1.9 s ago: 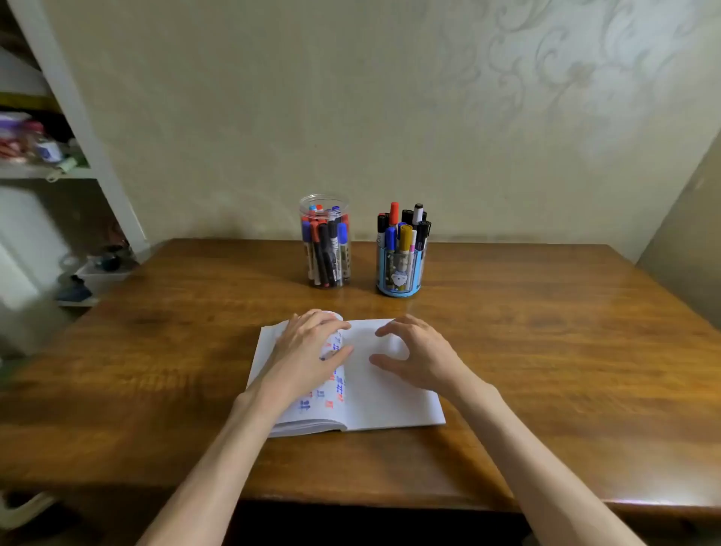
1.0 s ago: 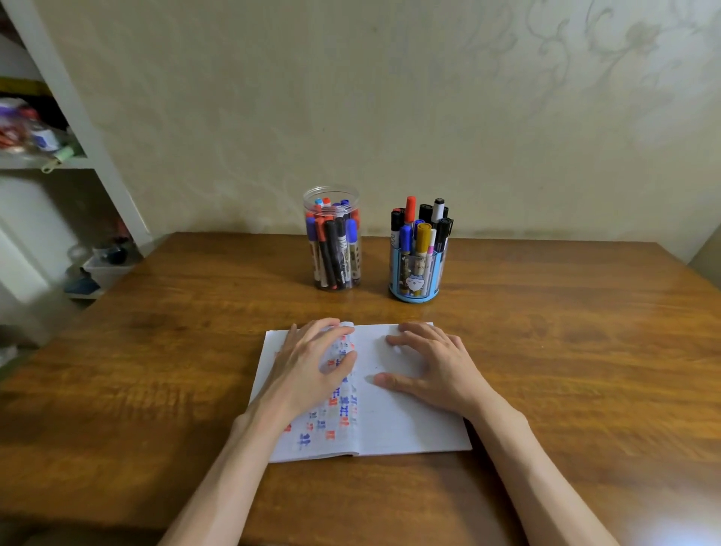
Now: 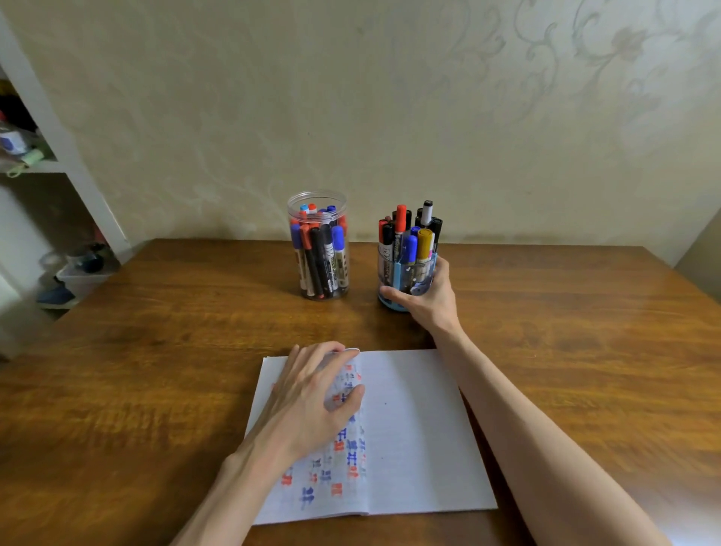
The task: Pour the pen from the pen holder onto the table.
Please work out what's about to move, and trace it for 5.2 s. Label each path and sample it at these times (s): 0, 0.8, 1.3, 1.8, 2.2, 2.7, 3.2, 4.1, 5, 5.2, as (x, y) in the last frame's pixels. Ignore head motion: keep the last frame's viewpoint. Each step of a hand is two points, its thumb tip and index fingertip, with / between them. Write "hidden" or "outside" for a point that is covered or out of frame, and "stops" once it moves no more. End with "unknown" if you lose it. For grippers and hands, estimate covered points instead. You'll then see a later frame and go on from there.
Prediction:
blue pen holder: (407, 279) (410, 308) (395, 272) (423, 277) (430, 268) (424, 260) (439, 265) (451, 248) (426, 269) (426, 274)
bunch of assorted markers: (409, 241) (357, 298) (345, 293) (362, 305) (371, 306) (366, 304) (354, 307) (365, 307) (357, 313) (355, 314)
left hand: (362, 383)/(356, 345) (352, 282)/(323, 247) (315, 282)/(329, 282) (339, 291)/(346, 286) (357, 311)/(348, 282) (345, 296)/(342, 278) (302, 300)/(305, 292) (326, 308)/(327, 296) (309, 301)/(314, 296) (308, 304)/(314, 296)
right hand: (384, 291)/(426, 256) (407, 334)/(412, 260) (400, 265)/(414, 223) (426, 269)/(441, 231) (431, 253)/(449, 215) (429, 245)/(441, 212) (448, 254)/(447, 248) (456, 234)/(470, 214) (425, 258)/(442, 235) (430, 261)/(446, 238)

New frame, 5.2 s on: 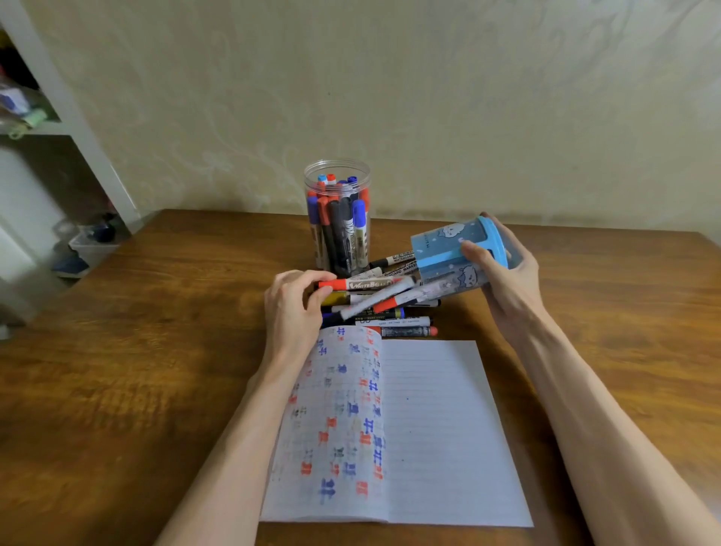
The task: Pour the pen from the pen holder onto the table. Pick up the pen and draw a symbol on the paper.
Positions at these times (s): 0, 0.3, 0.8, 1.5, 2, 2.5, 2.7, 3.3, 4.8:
blue pen holder: (458, 258) (473, 238) (461, 224) (412, 216) (448, 221) (409, 256) (410, 275) (485, 262) (479, 271)
bunch of assorted markers: (377, 301) (387, 297) (400, 290) (399, 296) stops
white marker with red cap: (412, 295) (410, 294) (421, 321) (421, 321) (421, 321) (421, 321) (421, 321) (421, 321) hidden
left hand: (325, 286)/(331, 277) (371, 300)/(358, 269) (381, 304)/(368, 271) (377, 288)/(350, 243) (356, 290)/(359, 272) (386, 299)/(342, 232) (388, 302)/(359, 234) (381, 397)/(381, 276) (391, 315)/(384, 285)
right hand: (464, 243)/(482, 217) (478, 221)/(502, 189) (464, 209)/(492, 169) (417, 194)/(444, 167) (457, 199)/(483, 180) (417, 254)/(426, 210) (418, 313)/(417, 250) (462, 294)/(504, 243) (412, 336)/(416, 321)

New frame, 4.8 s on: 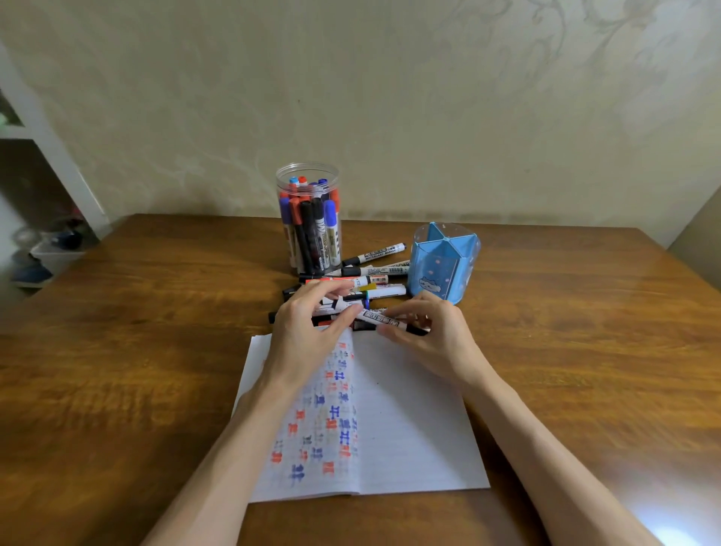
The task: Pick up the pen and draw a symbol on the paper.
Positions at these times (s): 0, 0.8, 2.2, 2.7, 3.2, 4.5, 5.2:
white marker with black cap: (383, 319) (411, 296) (394, 305) (394, 306) (401, 306) (397, 308) (401, 301)
left hand: (360, 305)/(353, 278) (381, 321)/(384, 319) (346, 342)/(351, 329) (345, 340)/(349, 328) (344, 339)/(349, 328) (343, 338)/(348, 328) (339, 335)/(338, 311)
right hand: (381, 326)/(384, 312) (398, 293)/(393, 316) (370, 313)/(372, 316) (368, 315)/(370, 317) (373, 315)/(375, 317) (370, 314)/(372, 318) (374, 308)/(379, 308)

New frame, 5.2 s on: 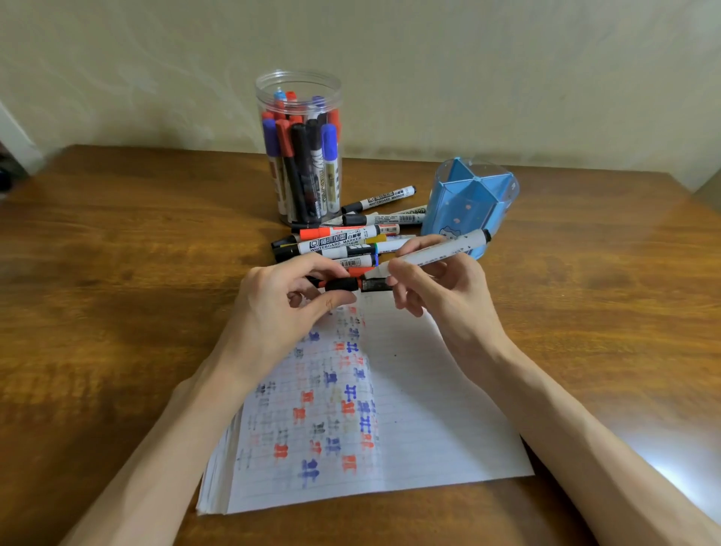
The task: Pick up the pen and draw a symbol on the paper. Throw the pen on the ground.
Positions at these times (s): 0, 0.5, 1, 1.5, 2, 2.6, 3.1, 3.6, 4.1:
white marker with black cap: (428, 256) (384, 272) (373, 288) (367, 287) outside outside hidden hidden hidden
white marker with red cap: hidden hidden hidden hidden (397, 285) (397, 285) (397, 285) (397, 285) (412, 277)
left hand: (351, 300)/(348, 269) (341, 282)/(345, 258) (320, 288)/(335, 267) (320, 288)/(334, 269) outside outside (9, 470)/(49, 439) (352, 257)/(365, 248) (371, 301)/(362, 276)
right hand: (395, 265)/(399, 264) (399, 265)/(383, 266) (383, 289)/(377, 289) (377, 289)/(371, 288) (101, 383)/(77, 327) outside (180, 358)/(152, 339) (406, 285)/(397, 262) (411, 279)/(412, 265)

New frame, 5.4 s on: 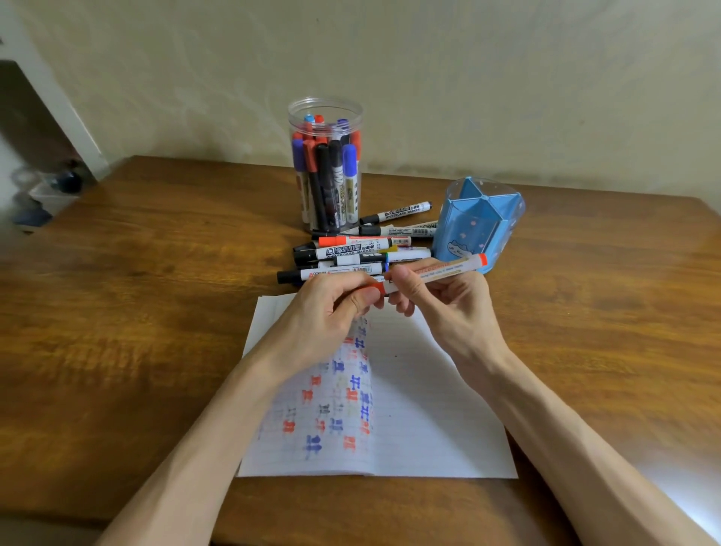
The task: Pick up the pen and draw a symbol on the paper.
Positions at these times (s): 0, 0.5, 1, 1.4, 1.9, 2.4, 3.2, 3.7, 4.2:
left hand: (378, 287)/(386, 304) (395, 302)/(398, 288) (387, 296)/(385, 321) (388, 295)/(391, 308) (395, 298)/(396, 301) (394, 299)/(397, 319) (397, 301)/(399, 306) (398, 300)/(398, 324) (395, 303)/(396, 299)
right hand: (400, 271)/(392, 285) (401, 272)/(393, 288) (401, 276)/(392, 295) (402, 272)/(391, 292) (406, 268)/(400, 294) (410, 276)/(402, 292) (408, 273)/(400, 294) (412, 279)/(405, 295) (406, 272)/(395, 292)

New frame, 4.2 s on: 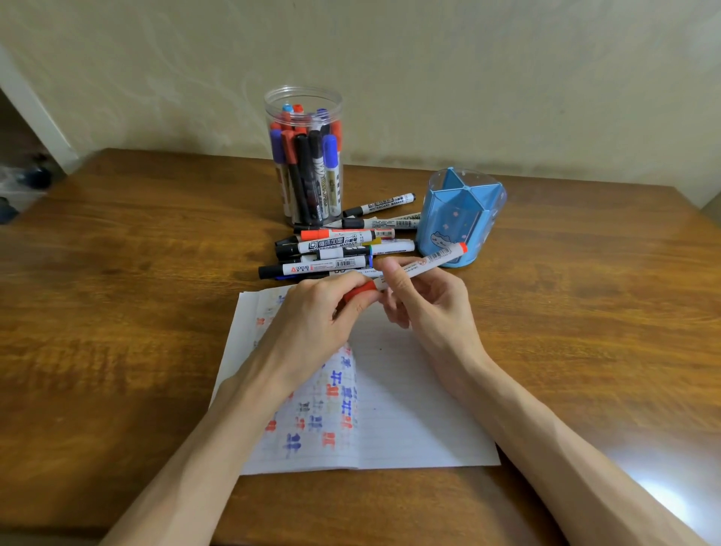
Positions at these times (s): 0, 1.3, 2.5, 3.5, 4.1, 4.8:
white marker with red cap: (408, 271) (405, 267) (434, 260) (397, 261) (400, 260) (404, 260)
left hand: (378, 295)/(380, 291) (377, 291)/(374, 285) (367, 347)/(364, 333) stops
right hand: (389, 264)/(378, 284) (389, 267)/(379, 270) (408, 266)/(406, 275) (369, 272)/(373, 285) (373, 275)/(378, 284) (376, 268)/(379, 285)

